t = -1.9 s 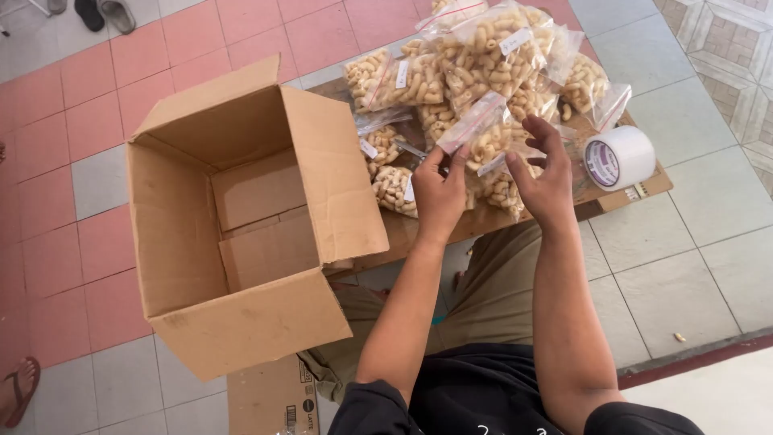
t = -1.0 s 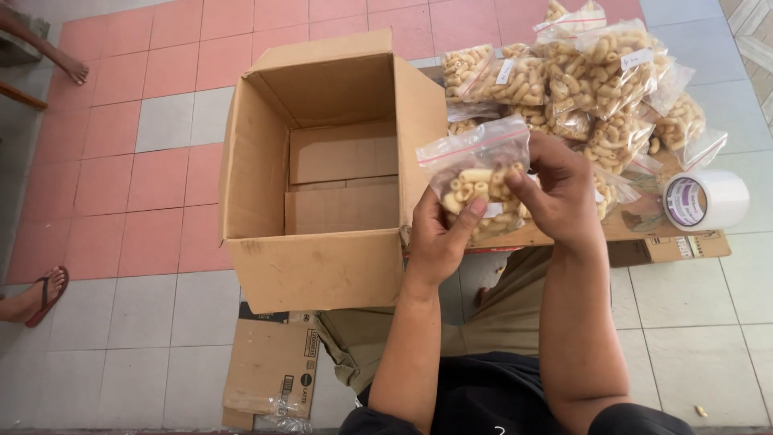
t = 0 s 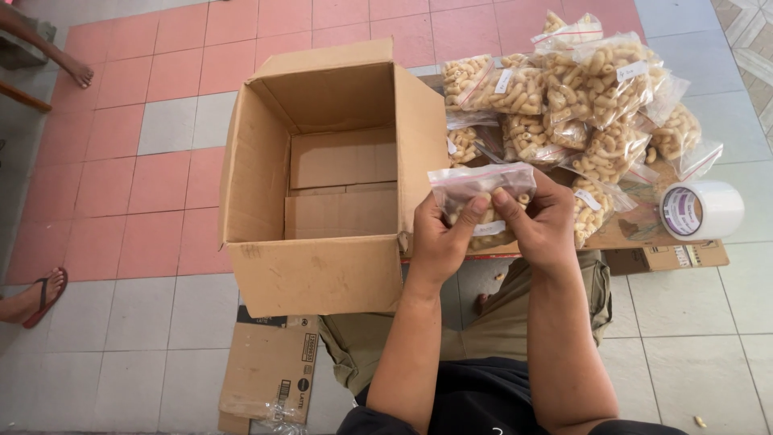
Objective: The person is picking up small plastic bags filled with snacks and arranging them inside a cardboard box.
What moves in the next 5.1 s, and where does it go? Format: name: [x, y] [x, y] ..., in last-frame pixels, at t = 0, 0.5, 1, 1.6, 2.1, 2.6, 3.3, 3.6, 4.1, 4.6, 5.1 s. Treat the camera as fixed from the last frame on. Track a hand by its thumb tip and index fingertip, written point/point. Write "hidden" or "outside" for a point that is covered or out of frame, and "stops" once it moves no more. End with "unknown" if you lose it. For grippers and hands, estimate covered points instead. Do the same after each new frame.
small labeled zip bag of snacks: [483, 205] [474, 199] [477, 196] [476, 197] [474, 194] [478, 195] [490, 196] [501, 187] [489, 205] [484, 206] [489, 198]
left hand: [485, 204]/[484, 203] [475, 205]/[467, 199] [473, 206]/[469, 199] [455, 197]/[461, 192] [473, 202]/[470, 200] [484, 203]/[478, 198] [479, 199]/[478, 198] [506, 219]/[482, 190] [500, 222]/[484, 199] [485, 215]/[436, 171] [503, 231]/[469, 174]
right hand: [492, 189]/[499, 204] [499, 186]/[498, 200] [484, 210]/[491, 214] [486, 199]/[490, 208] [500, 192]/[493, 192] [496, 194]/[487, 197] [479, 201]/[491, 205] [499, 184]/[507, 194] [501, 206]/[496, 184] [484, 255]/[495, 176] [502, 214]/[511, 156]

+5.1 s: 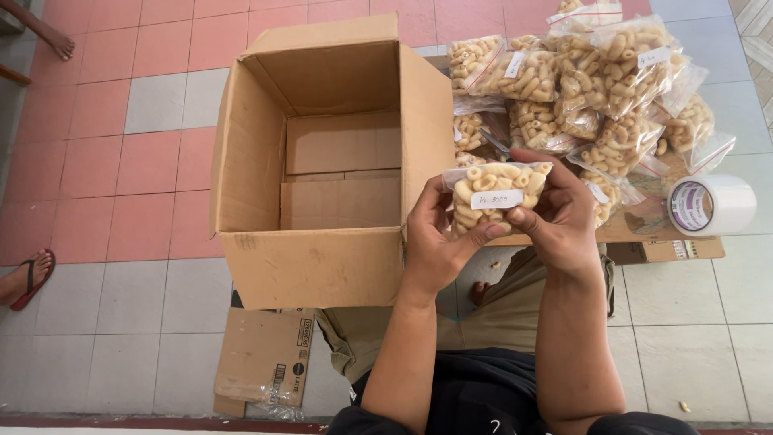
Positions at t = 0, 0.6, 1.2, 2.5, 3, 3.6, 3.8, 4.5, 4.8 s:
small labeled zip bag of snacks: [496, 197] [496, 187] [492, 187] [475, 186] [484, 179] [469, 175] [442, 164] [273, 182] [296, 201]
left hand: [512, 232]/[476, 171] [510, 231]/[473, 172] [495, 214]/[465, 169] [494, 216]/[458, 176] [493, 203]/[473, 179] [478, 204]/[451, 176] [438, 208]/[418, 165] [214, 185]/[219, 160] [223, 195]/[231, 158]
right hand: [509, 213]/[519, 152] [532, 176]/[510, 172] [492, 199]/[502, 180] [503, 186]/[488, 161] [499, 177]/[496, 165] [482, 170]/[481, 156] [461, 156]/[455, 140] [271, 181]/[280, 158] [287, 199]/[298, 183]

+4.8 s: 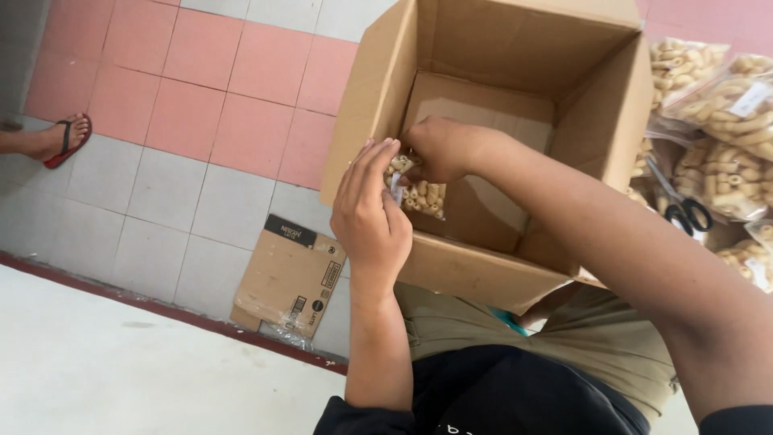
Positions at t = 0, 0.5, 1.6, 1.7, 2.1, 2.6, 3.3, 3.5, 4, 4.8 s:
small labeled zip bag of snacks: [417, 188] [399, 194] [414, 206] stops
small labeled zip bag of snacks: hidden hidden hidden hidden [680, 265] [680, 265] [681, 266] [686, 270] [716, 252] [741, 285]
left hand: [372, 187]/[400, 141] [363, 168]/[381, 137] [397, 201]/[406, 156] [425, 205]/[436, 159] [754, 301]/outside outside/[753, 248] [737, 322]/[712, 282] [745, 322]/[706, 277] outside/[758, 275] outside
right hand: [408, 185]/[423, 165] [394, 192]/[402, 168] [432, 218]/[431, 169] [475, 241]/[472, 179] outside outside [708, 317]/[771, 268] [715, 315]/[762, 277] outside outside

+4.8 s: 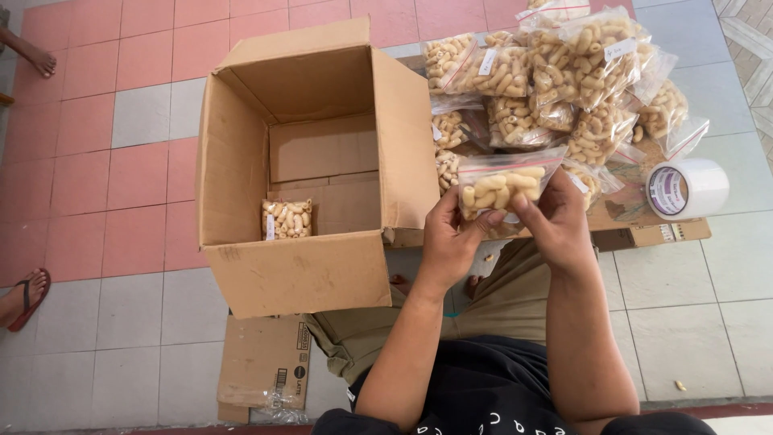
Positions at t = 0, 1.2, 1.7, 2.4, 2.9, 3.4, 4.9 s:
small labeled zip bag of snacks: [505, 187] [501, 219] [496, 217] [494, 212] [496, 203] [498, 204] [499, 211]
left hand: [506, 219]/[493, 193] [499, 216]/[497, 209] [487, 206]/[488, 201] [482, 207]/[479, 201] [475, 205]/[477, 205] [474, 202]/[471, 211] [514, 232]/[482, 182]
right hand: [510, 200]/[514, 179] [503, 201]/[504, 210] [502, 200]/[500, 201] [515, 186]/[512, 198] [496, 199]/[502, 209] [477, 213]/[490, 209] [504, 206]/[502, 187]

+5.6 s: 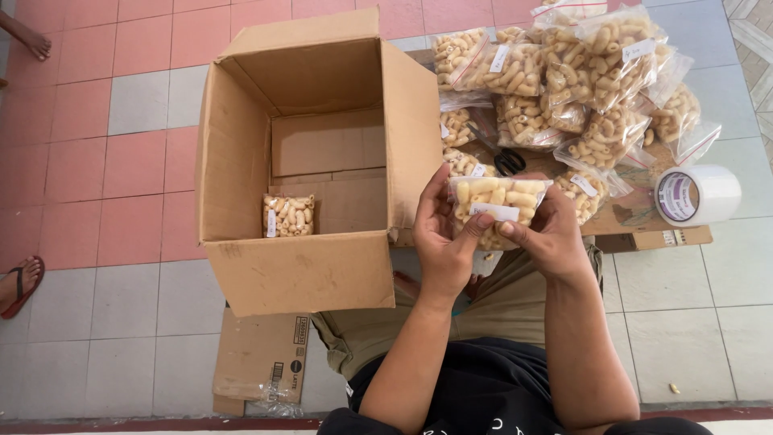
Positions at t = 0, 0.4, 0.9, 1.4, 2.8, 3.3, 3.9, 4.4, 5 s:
small labeled zip bag of snacks: [496, 210] [497, 202] [493, 203] [490, 196] [506, 194] [496, 191] [496, 194] [498, 197] [489, 201]
left hand: [497, 221]/[451, 170] [508, 240]/[479, 191] [505, 240]/[475, 185] [499, 223]/[479, 186] [516, 238]/[486, 184] [505, 222]/[483, 186] [503, 218]/[483, 189] [498, 220]/[476, 186] [495, 217]/[476, 190]
right hand: [497, 230]/[506, 184] [506, 207]/[516, 167] [516, 198]/[515, 183] [495, 209]/[504, 173] [518, 195]/[533, 163] [507, 200]/[511, 174] [527, 189]/[516, 171] [512, 201]/[515, 177] [516, 196]/[508, 186]

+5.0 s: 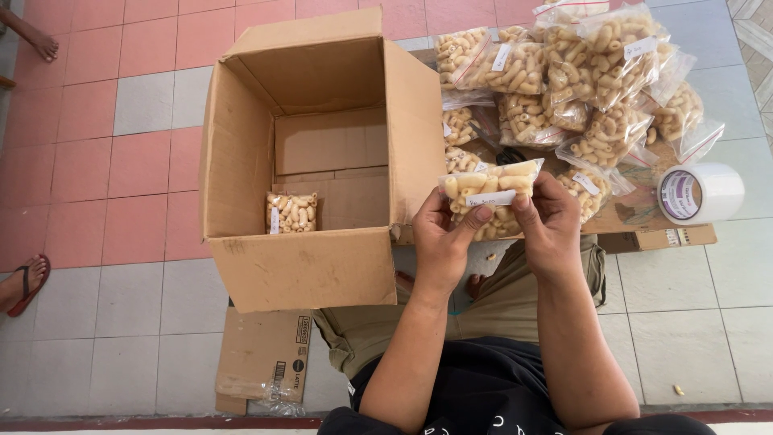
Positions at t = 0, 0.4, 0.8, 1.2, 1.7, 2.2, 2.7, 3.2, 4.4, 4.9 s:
small labeled zip bag of snacks: [490, 199] [495, 198] [489, 195] [491, 196] [496, 192] [499, 191] [492, 190] [371, 178] [280, 171] [286, 169]
left hand: [496, 214]/[477, 188] [509, 226]/[482, 188] [499, 217]/[476, 187] [498, 220]/[473, 185] [508, 224]/[480, 182] [511, 225]/[485, 185] [486, 215]/[473, 183] [375, 212]/[358, 195] [255, 206]/[266, 217] [250, 205]/[260, 198]
right hand: [517, 194]/[509, 184] [523, 186]/[517, 173] [511, 197]/[514, 166] [521, 195]/[515, 170] [517, 193]/[522, 167] [519, 192]/[526, 167] [519, 189]/[523, 167] [391, 175]/[399, 148] [273, 162]/[278, 150] [281, 157]/[283, 146]

